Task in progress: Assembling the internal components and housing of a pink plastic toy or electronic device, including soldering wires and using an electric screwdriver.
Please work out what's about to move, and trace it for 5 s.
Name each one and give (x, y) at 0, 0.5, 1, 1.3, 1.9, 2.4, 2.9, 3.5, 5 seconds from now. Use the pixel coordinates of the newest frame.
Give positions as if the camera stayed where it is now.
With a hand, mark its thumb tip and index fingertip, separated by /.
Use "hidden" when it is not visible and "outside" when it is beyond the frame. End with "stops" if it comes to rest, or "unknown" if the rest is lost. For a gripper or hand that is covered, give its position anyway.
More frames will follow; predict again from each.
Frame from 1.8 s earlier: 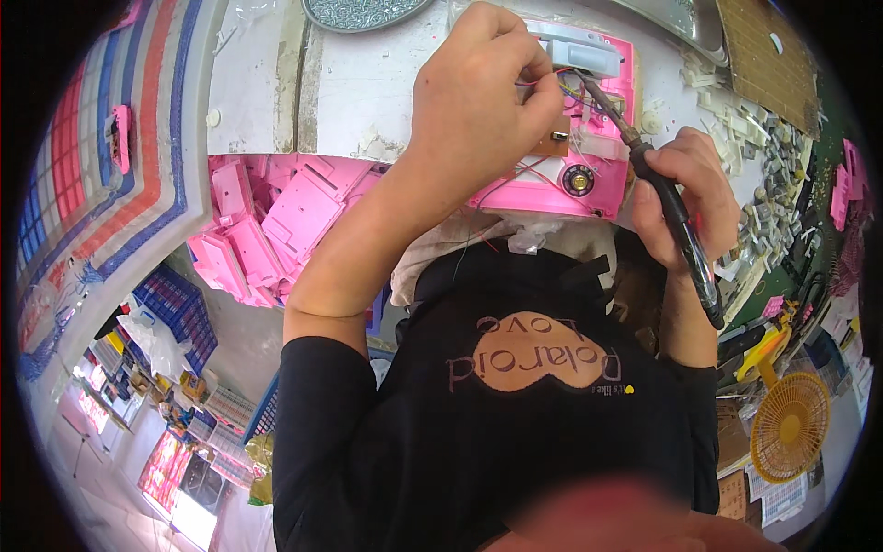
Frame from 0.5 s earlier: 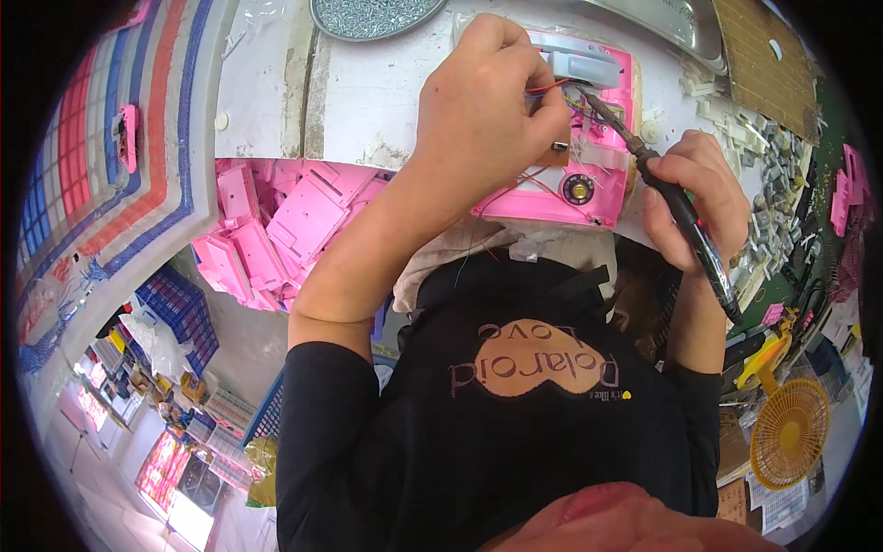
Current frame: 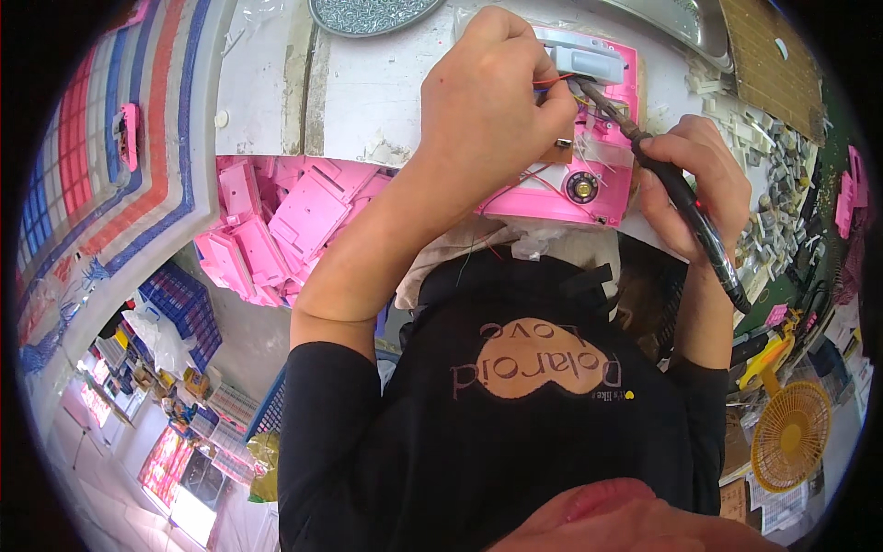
black soldering iron: (679, 196) (682, 195) (687, 200) (704, 215) (717, 217) (709, 181) (672, 162) (693, 264) (716, 268)
thin red wire: (550, 81) (550, 82) (551, 81) (548, 81) (525, 71) stops
thin white speaker wire: (546, 182) (546, 182) (546, 182) (546, 182) (546, 182) (577, 160) (608, 139) (590, 172) (601, 163)
left hand: (560, 90)/(542, 85) (558, 88)/(542, 86) (557, 86)/(540, 80) (553, 85)/(538, 81) (556, 94)/(545, 76) (590, 141)/(593, 131) (592, 142)/(597, 131) (575, 166)/(585, 159) (577, 168)/(587, 163)
right hand: (650, 168)/(647, 144) (646, 167)/(649, 142) (658, 181)/(670, 153) (680, 197)/(696, 169) (692, 200)/(712, 174) (668, 175)/(695, 130) (639, 150)/(663, 101) (670, 256)/(673, 227) (699, 262)/(705, 225)

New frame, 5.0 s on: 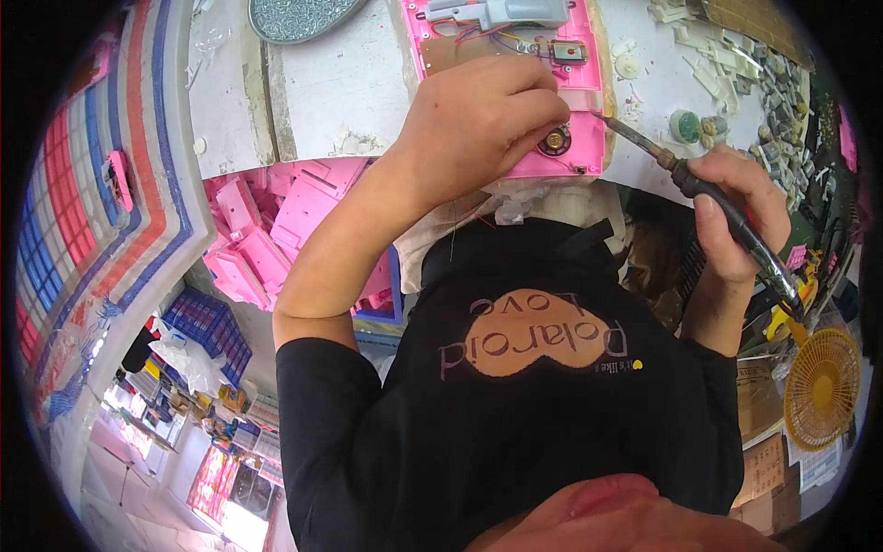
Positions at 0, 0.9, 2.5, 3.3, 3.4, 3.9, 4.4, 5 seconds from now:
black soldering iron: (717, 207) (689, 208) (749, 211) (843, 303) (848, 304) hidden hidden hidden
thin white speaker wire: (573, 112) (564, 132) hidden (505, 141) (505, 141) (505, 141) hidden hidden
left hand: (547, 121)/(555, 114) (540, 127)/(552, 119) (549, 149)/(556, 134) (469, 128)/(481, 114) (464, 129)/(472, 115) (482, 95)/(494, 76) (528, 84)/(555, 56) (530, 91)/(533, 69)
right hand: (697, 202)/(697, 160) (659, 195)/(657, 165) (734, 201)/(739, 165) (848, 302)/(852, 297) (857, 281)/(859, 277) (752, 153)/(757, 134) (577, 56)/(602, 58) (567, 88)/(584, 91)

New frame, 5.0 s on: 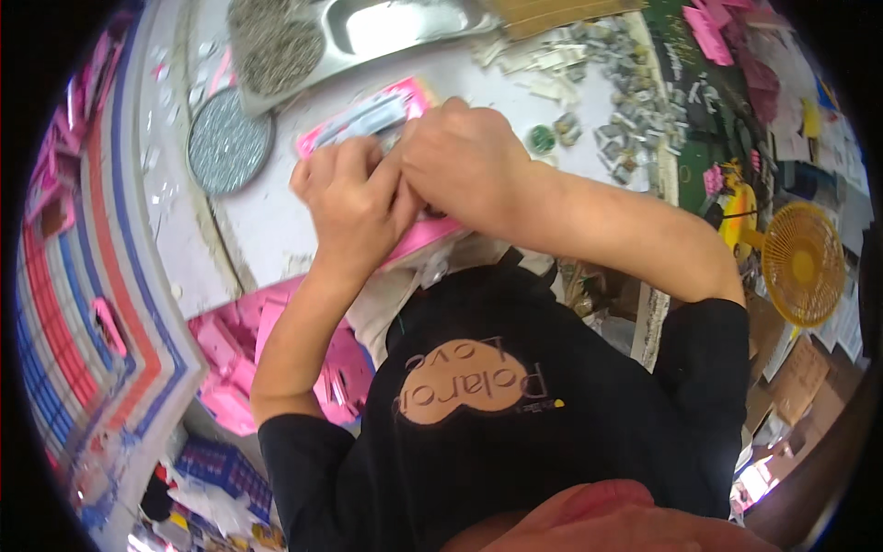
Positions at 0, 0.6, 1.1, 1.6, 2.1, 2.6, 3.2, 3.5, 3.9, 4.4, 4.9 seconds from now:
pink plastic back cover: hidden (699, 1) (632, 11) (348, 172) (395, 167) (388, 181) stops
left hand: (407, 177)/(402, 160) (403, 148)/(411, 135) (426, 104)/(428, 88) (296, 171)/(313, 149) (386, 182)/(313, 136) (382, 223)/(330, 188) (231, 164)/(220, 161) (227, 157)/(227, 157) (216, 162)/(210, 168) (315, 185)/(315, 189) (318, 200)/(316, 201)
right hand: (431, 163)/(446, 159) (658, 2)/outside unknown

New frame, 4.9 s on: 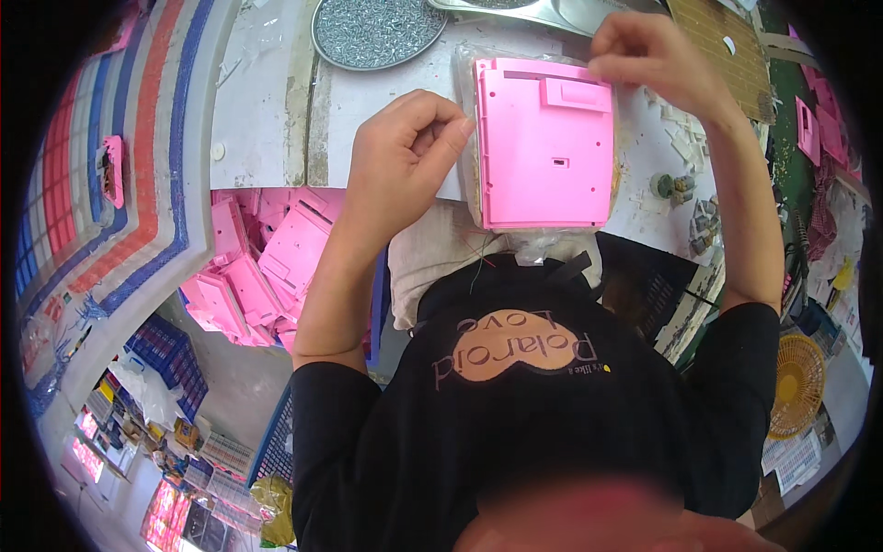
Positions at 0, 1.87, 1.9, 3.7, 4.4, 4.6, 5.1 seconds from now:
grey electric screwdriver: hidden hidden hidden (736, 43) (786, 277) (784, 278) (744, 293)
left hand: (466, 127)/(458, 127) (368, 27)/(355, 30) (368, 27)/(354, 30) (421, 38)/(412, 33) (572, 188)/(579, 183) (574, 188)/(580, 181) (547, 171)/(535, 169)
right hand: (599, 54)/(604, 57) (613, 149)/(611, 135) (616, 149)/(613, 135) unknown

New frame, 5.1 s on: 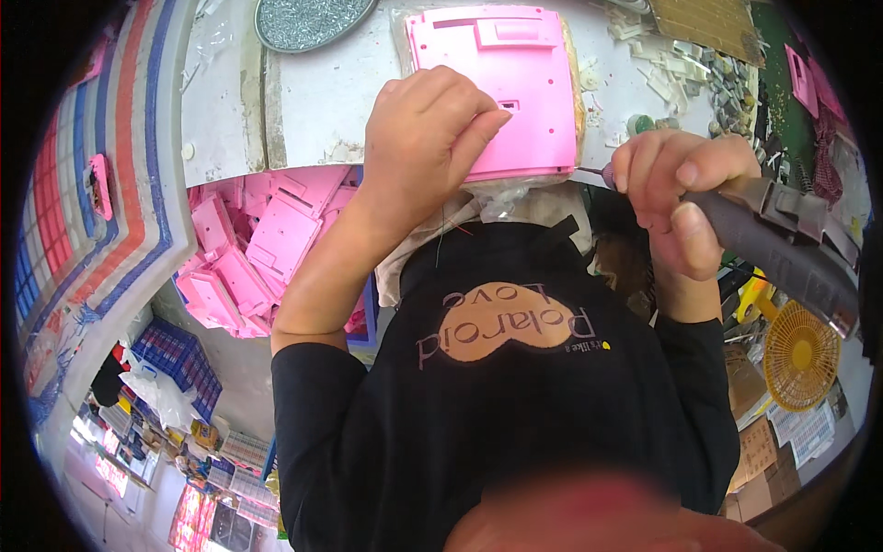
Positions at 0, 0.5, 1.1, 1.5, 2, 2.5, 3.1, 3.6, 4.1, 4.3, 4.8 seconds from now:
grey electric screwdriver: (738, 224) (730, 233) (709, 93) (727, 86) (742, 129) outside (739, 10) outside outside outside outside
left hand: (498, 118)/(483, 116) (499, 138)/(486, 139) (506, 143)/(492, 138) (515, 141)/(511, 131) (534, 136)/(523, 131) (509, 97)/(496, 91) (526, 60)/(521, 42) (495, 112)/(491, 103) (498, 112)/(494, 104) (487, 95)/(482, 83) (431, 89)/(412, 81)
right hand: (679, 229)/(691, 174) (632, 238)/(663, 218) (632, 91)/(648, 85) (740, 149)/(704, 64) (767, 219)/(738, 117) outside unknown

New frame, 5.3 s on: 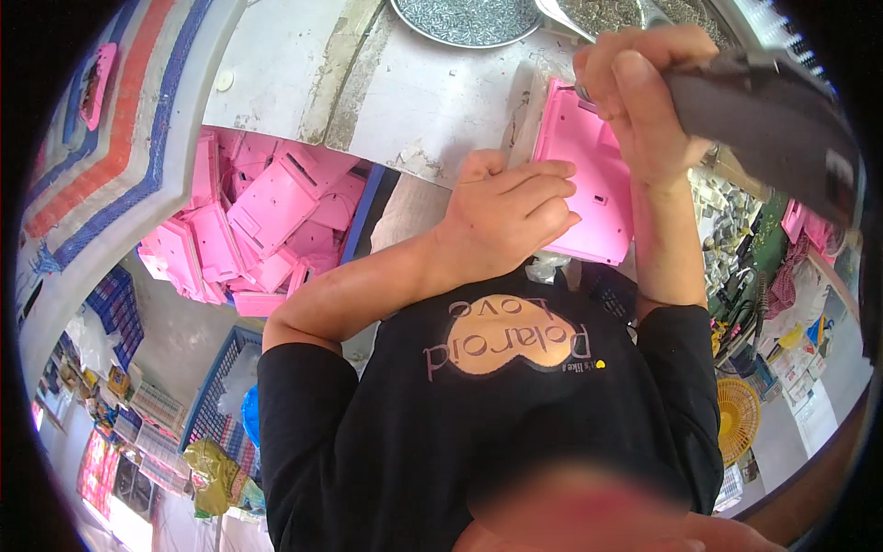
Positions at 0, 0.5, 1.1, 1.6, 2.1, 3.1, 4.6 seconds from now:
grey electric screwdriver: (731, 110) (728, 150) (740, 335) (675, 296) (703, 343) (635, 373) (769, 327)
left hand: (565, 221)/(546, 221) (564, 216)/(553, 210) (560, 197)/(561, 191) outside (506, 74)/(500, 58) (520, 225)/(562, 199) (623, 146)/(621, 111)
right hand: (625, 60)/(640, 65) (638, 107)/(640, 85) (752, 380)/(753, 329) (595, 277)/(610, 237) (669, 352)/(663, 279) (545, 347)/(574, 312) (771, 329)/(778, 306)

